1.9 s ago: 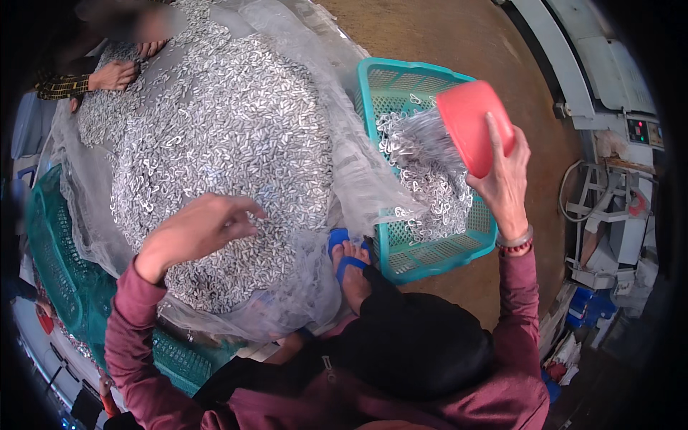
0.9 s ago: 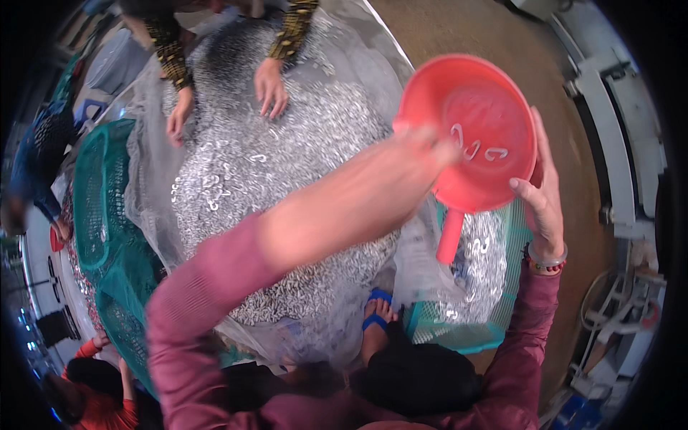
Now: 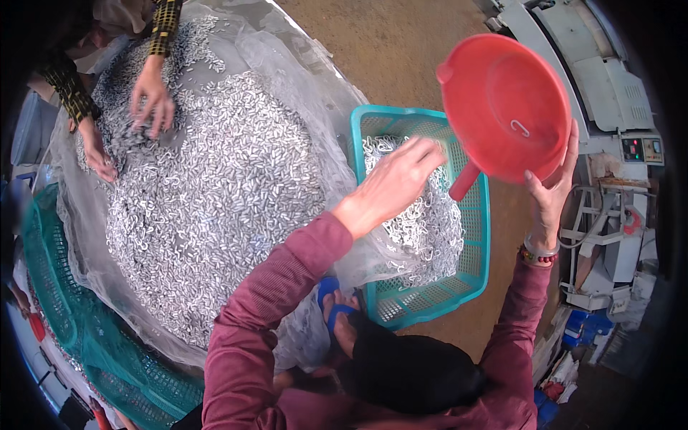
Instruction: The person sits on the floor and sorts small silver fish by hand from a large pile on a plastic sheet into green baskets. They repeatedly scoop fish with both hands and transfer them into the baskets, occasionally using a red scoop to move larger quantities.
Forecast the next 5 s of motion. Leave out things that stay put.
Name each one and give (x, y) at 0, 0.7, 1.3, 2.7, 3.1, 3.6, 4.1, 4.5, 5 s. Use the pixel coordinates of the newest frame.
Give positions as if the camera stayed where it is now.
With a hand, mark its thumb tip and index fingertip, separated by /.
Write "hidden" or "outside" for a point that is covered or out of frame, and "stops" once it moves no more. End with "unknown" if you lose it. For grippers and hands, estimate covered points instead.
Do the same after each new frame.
red plastic scoop: (505, 110) (452, 47) (259, 32) (148, 108) stops
handful of silver hooks: hidden hidden hidden hidden hidden hidden (185, 282) (163, 304) (170, 288)
handful of silver hooks: hidden hidden hidden hidden hidden hidden hidden (208, 255) (213, 239)
left hand: (419, 180)/(440, 163) (419, 211)/(432, 197) (128, 310)/(123, 290) (209, 305)/(207, 289) (138, 274)/(126, 258) (201, 299)/(188, 289) (190, 285)/(186, 272) (163, 301)/(170, 294) (175, 294)/(177, 290)
right hand: (522, 169)/(571, 118) (480, 115)/(509, 68) (299, 46)/(301, 36) (225, 256)/(213, 260) (198, 247)/(183, 232) (202, 261)/(196, 245) (220, 266)/(211, 253) (210, 262)/(207, 257) (212, 239)/(206, 243)

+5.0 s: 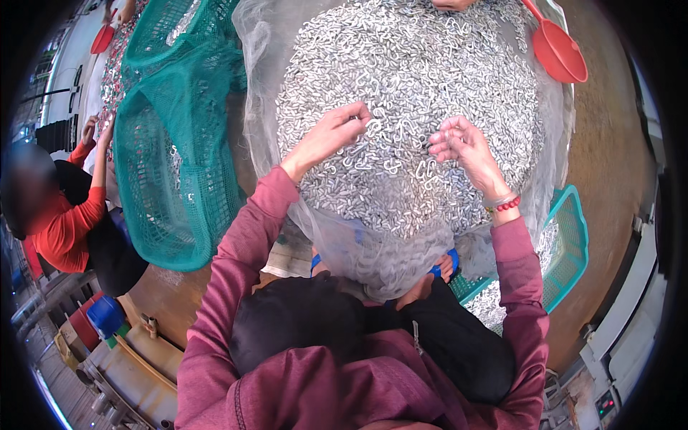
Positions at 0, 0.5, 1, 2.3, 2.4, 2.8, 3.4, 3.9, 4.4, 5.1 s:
handful of silver hooks: (362, 120) (390, 160) (373, 139) (348, 140) (359, 138) (356, 153) (341, 139) (343, 134) (355, 135) (303, 132)
handful of silver hooks: (447, 138) (432, 150) (453, 161) (412, 155) (413, 152) (419, 146) (410, 152) (424, 151) (455, 150) (451, 174)
left hand: (362, 129)/(365, 129) (394, 171)/(387, 164) (383, 144)/(380, 142) (360, 131)/(364, 129) (370, 153)/(370, 148) (367, 159)/(361, 160) (353, 147)/(350, 144) (362, 139)/(361, 138) (364, 123)/(380, 134) (294, 98)/(304, 135)
right hand: (446, 137)/(437, 133) (427, 154)/(432, 155) (455, 155)/(431, 152) (409, 149)/(409, 148) (411, 152)/(406, 141) (419, 148)/(410, 129) (417, 147)/(405, 144) (421, 134)/(409, 128) (454, 141)/(436, 135) (453, 161)/(453, 165)

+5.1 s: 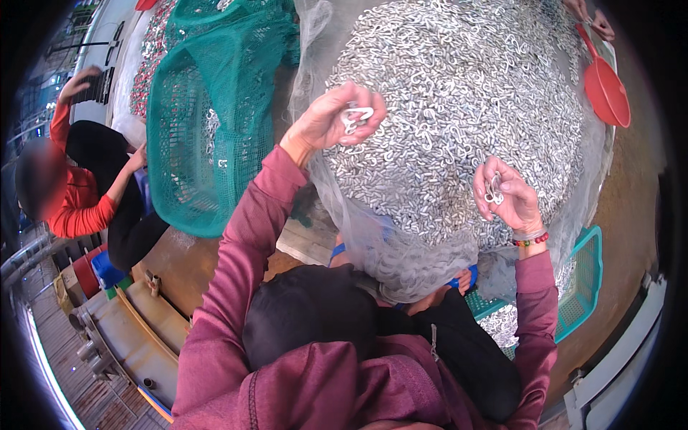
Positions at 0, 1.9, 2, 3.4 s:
handful of silver hooks: (356, 117) (368, 128) (368, 126) (360, 149)
handful of silver hooks: (493, 190) (464, 164) (465, 162) (442, 157)
left hand: (353, 81)/(357, 120) (374, 134)/(370, 129) (374, 133)/(370, 128) (365, 149)/(363, 142)
right hand: (498, 177)/(497, 182) (462, 153)/(449, 147) (463, 151)/(449, 144) (437, 143)/(437, 146)

